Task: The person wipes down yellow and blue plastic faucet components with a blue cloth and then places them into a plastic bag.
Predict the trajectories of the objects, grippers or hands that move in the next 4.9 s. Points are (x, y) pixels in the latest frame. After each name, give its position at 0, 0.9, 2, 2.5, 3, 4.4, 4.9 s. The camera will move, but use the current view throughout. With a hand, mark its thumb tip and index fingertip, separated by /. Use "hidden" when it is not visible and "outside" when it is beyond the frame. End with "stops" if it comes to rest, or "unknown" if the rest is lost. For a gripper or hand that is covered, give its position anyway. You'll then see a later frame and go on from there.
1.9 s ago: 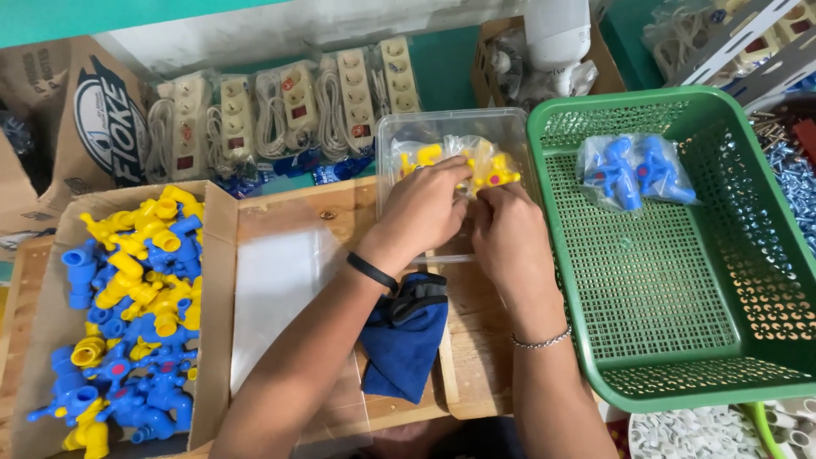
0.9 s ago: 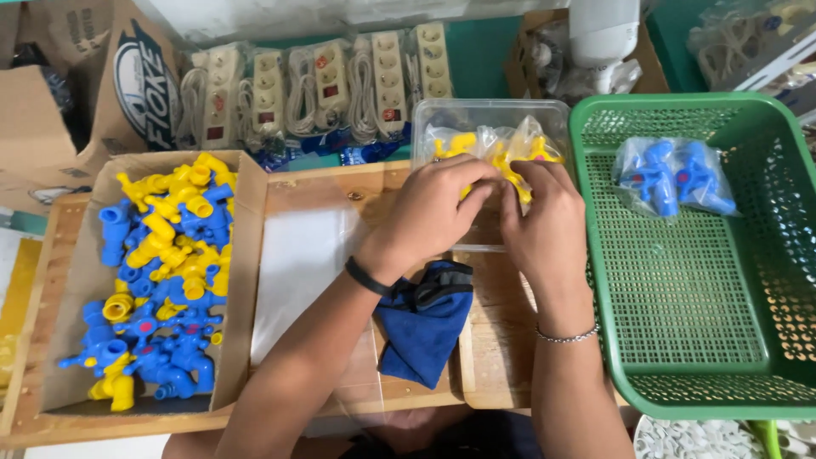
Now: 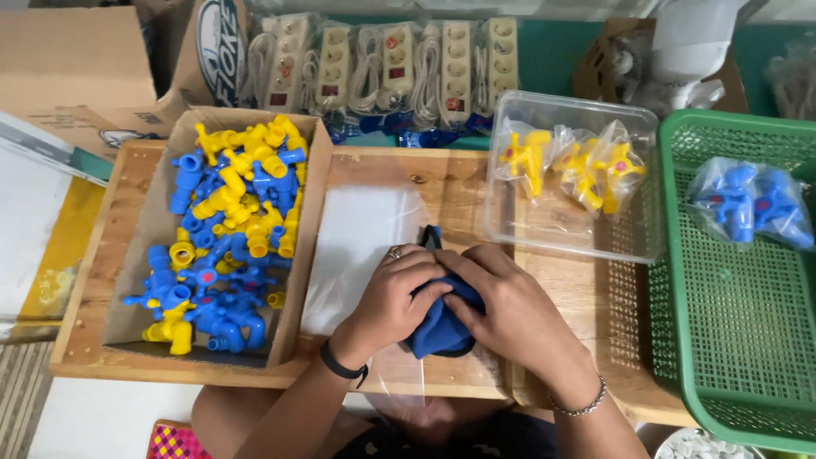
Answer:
blue cloth with black trim: (442, 312) (333, 302) (316, 296) (304, 302) (278, 325) (452, 224) (448, 247)
blue plastic faucet: hidden hidden (204, 284) (249, 295) (228, 311) (403, 230) (394, 254)
left hand: (454, 282)/(451, 278) (272, 275)/(270, 252) (197, 260)/(197, 255) (256, 313)/(245, 280) (235, 300)/(244, 291) (393, 231)/(407, 206) (391, 257)/(403, 227)
right hand: (447, 299)/(438, 258) (283, 238)/(302, 243) (280, 230)/(284, 238) (281, 246)/(284, 254) (241, 274)/(238, 275) (419, 254)/(427, 227) (439, 249)/(442, 223)

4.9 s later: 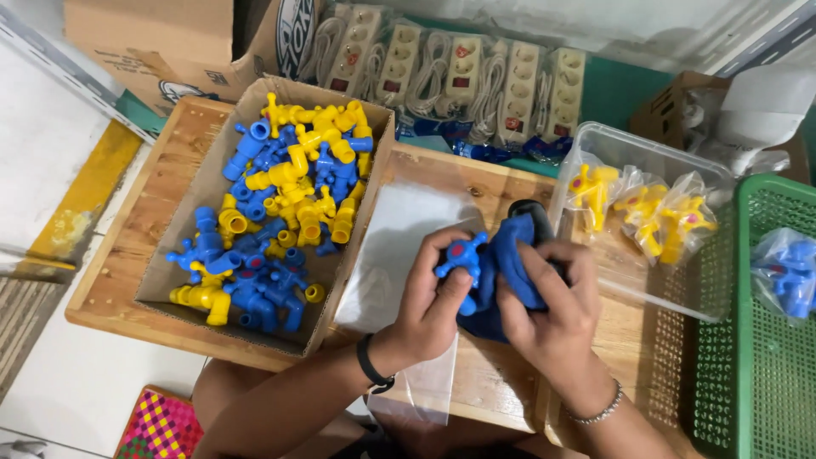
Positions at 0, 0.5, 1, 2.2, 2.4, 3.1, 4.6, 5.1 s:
blue cloth with black trim: (513, 270) (537, 305) (515, 301) (502, 314) (497, 316) (497, 310) (489, 304) (503, 319)
blue plastic faucet: (464, 268) (477, 271) (484, 280) (473, 282) (467, 281) (478, 276) (473, 253) (477, 265)
left hand: (464, 271)/(474, 242) (462, 283)/(466, 248) (475, 296)/(479, 256) (457, 295)/(467, 262) (449, 293)/(462, 259) (465, 289)/(482, 259) (470, 270)/(466, 235) (471, 275)/(475, 249)
right hand: (507, 271)/(518, 246) (538, 303)/(555, 303) (517, 283)/(534, 268) (513, 300)/(521, 283) (500, 313)/(509, 293) (505, 305)/(509, 271) (494, 297)/(505, 270) (521, 295)/(513, 274)

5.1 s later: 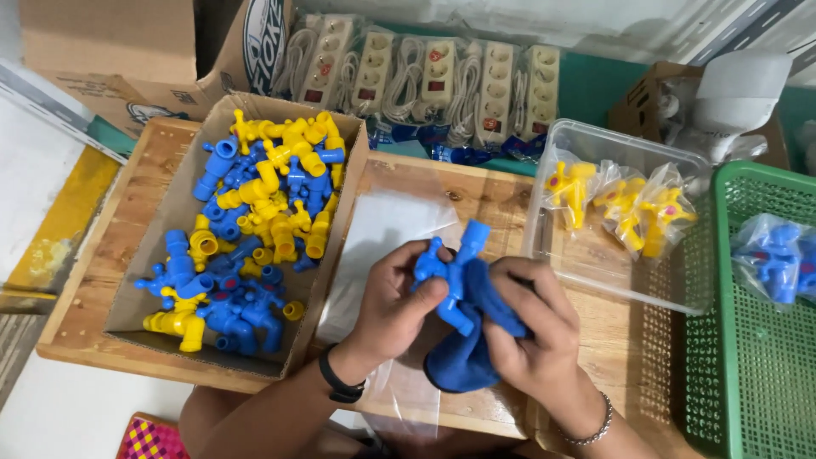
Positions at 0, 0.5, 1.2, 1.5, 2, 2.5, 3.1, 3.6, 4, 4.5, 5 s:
blue cloth with black trim: (477, 329) (475, 337) (460, 335) (456, 334) (469, 328) (444, 346) (466, 329) (492, 299) (493, 303) (486, 321) (504, 317)
blue plastic faucet: (451, 274) (454, 277) (445, 280) (441, 277) (448, 289) (432, 268) (446, 282) (455, 276) (464, 272) (468, 276) (452, 272)
left hand: (444, 285)/(450, 257) (437, 278)/(454, 264) (418, 262)/(452, 259) (410, 262)/(444, 254) (429, 268)/(452, 281) (408, 253)/(457, 272) (415, 270)/(450, 253) (463, 296)/(453, 268) (454, 291)/(458, 256) (460, 295)/(468, 264) (458, 292)/(446, 252)
right hand: (493, 303)/(485, 282) (486, 316)/(481, 295) (465, 339)/(453, 314) (460, 325)/(461, 290) (486, 307)/(481, 277) (450, 336)/(441, 304) (469, 312)/(476, 276) (492, 294)/(494, 262) (477, 314)/(476, 280) (491, 328)/(475, 294) (515, 300)/(514, 275)

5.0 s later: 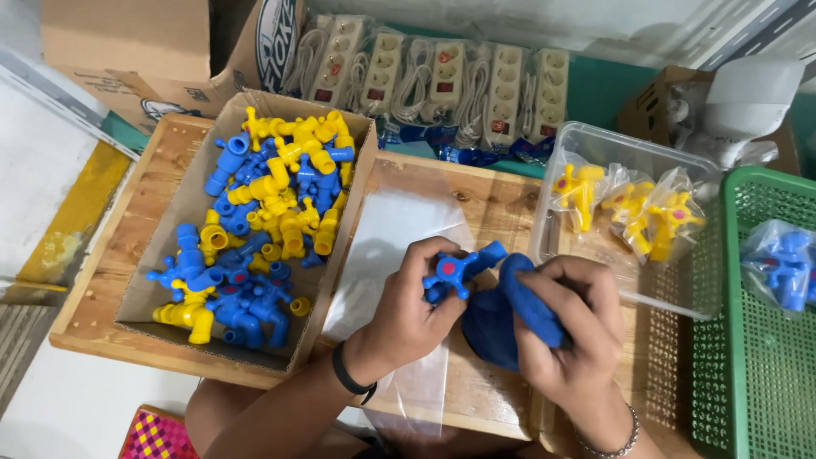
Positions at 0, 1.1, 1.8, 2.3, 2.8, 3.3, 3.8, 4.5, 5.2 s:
blue cloth with black trim: (513, 316) (497, 312) (491, 308) (487, 313) (473, 326) (486, 308) (488, 314) (468, 327) (474, 318)
blue plastic faucet: (460, 272) (459, 277) (458, 276) (468, 275) (477, 273) (465, 273) (463, 277) (446, 278) (441, 267)
left hand: (466, 291)/(455, 251) (459, 283)/(465, 261) (453, 288)/(458, 262) (461, 286)/(468, 262) (458, 298)/(470, 271) (461, 296)/(476, 258) (468, 297)/(474, 269) (451, 293)/(450, 277) (448, 290)/(434, 254)
right hand: (524, 300)/(524, 275) (507, 315)/(496, 281) (480, 321)/(482, 281) (491, 321)/(494, 278) (467, 340)/(465, 304) (489, 316)/(487, 277) (494, 318)/(493, 273) (474, 334)/(478, 283) (483, 322)/(485, 271)

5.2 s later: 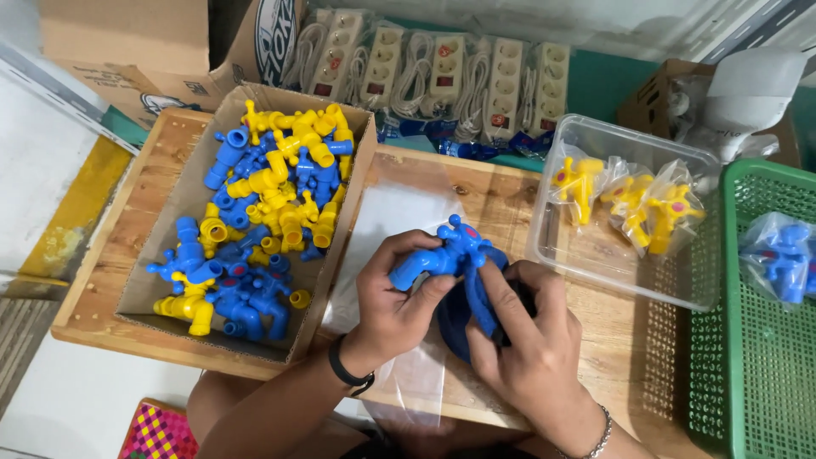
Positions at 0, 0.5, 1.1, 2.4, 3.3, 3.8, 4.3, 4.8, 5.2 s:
blue cloth with black trim: (474, 309) (476, 304) (483, 306) (491, 316) (497, 314) (513, 314) (486, 325) (482, 329) (490, 355)
blue plastic faucet: (441, 258) (441, 256) (450, 264) (467, 274) (465, 264) (462, 253) (464, 266) stops
left hand: (448, 280)/(434, 245) (452, 279)/(437, 245) (458, 283)/(448, 255) (464, 286)/(473, 251) (475, 290)/(473, 282) (458, 268)/(476, 253) (465, 278)/(472, 283) (455, 279)/(462, 281) (455, 281)/(466, 273)
right hand: (483, 313)/(485, 262) (484, 313)/(484, 268) (481, 312)/(481, 260) (498, 312)/(487, 261) (507, 296)/(503, 261) (544, 280)/(558, 269) (492, 305)/(496, 261) (489, 320)/(483, 291) (495, 318)/(484, 291)

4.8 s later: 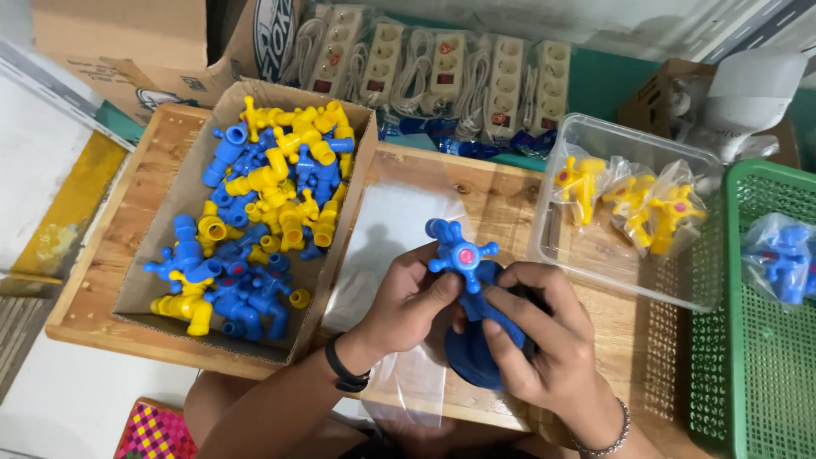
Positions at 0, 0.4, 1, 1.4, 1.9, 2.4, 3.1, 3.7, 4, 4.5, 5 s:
blue cloth with black trim: (487, 331) (495, 358) (490, 329) (498, 334) (477, 314) (481, 322) (488, 309) (479, 319) (475, 319) (474, 323) (488, 289)
blue plastic faucet: (460, 261) (464, 265) (461, 265) (460, 267) (444, 253) (448, 266) (415, 249) (430, 248) (433, 250) (434, 244) (437, 255)
left hand: (459, 281)/(466, 283) (459, 283)/(470, 274) (467, 281)/(481, 265) (479, 294)/(468, 296) (444, 270)/(454, 270) (458, 287)/(464, 277) (435, 261)/(415, 257) (433, 262)/(450, 247) (432, 260)/(459, 257) (413, 238)/(448, 245) (435, 275)/(435, 266)
right hand: (494, 323)/(488, 293) (500, 321)/(488, 294) (505, 318)/(504, 284) (521, 306)/(520, 268) (476, 305)/(479, 274) (490, 296)/(495, 260) (485, 305)/(485, 278) (494, 311)/(506, 278) (497, 307)/(509, 271) (485, 311)/(495, 279) (475, 298)/(477, 264)

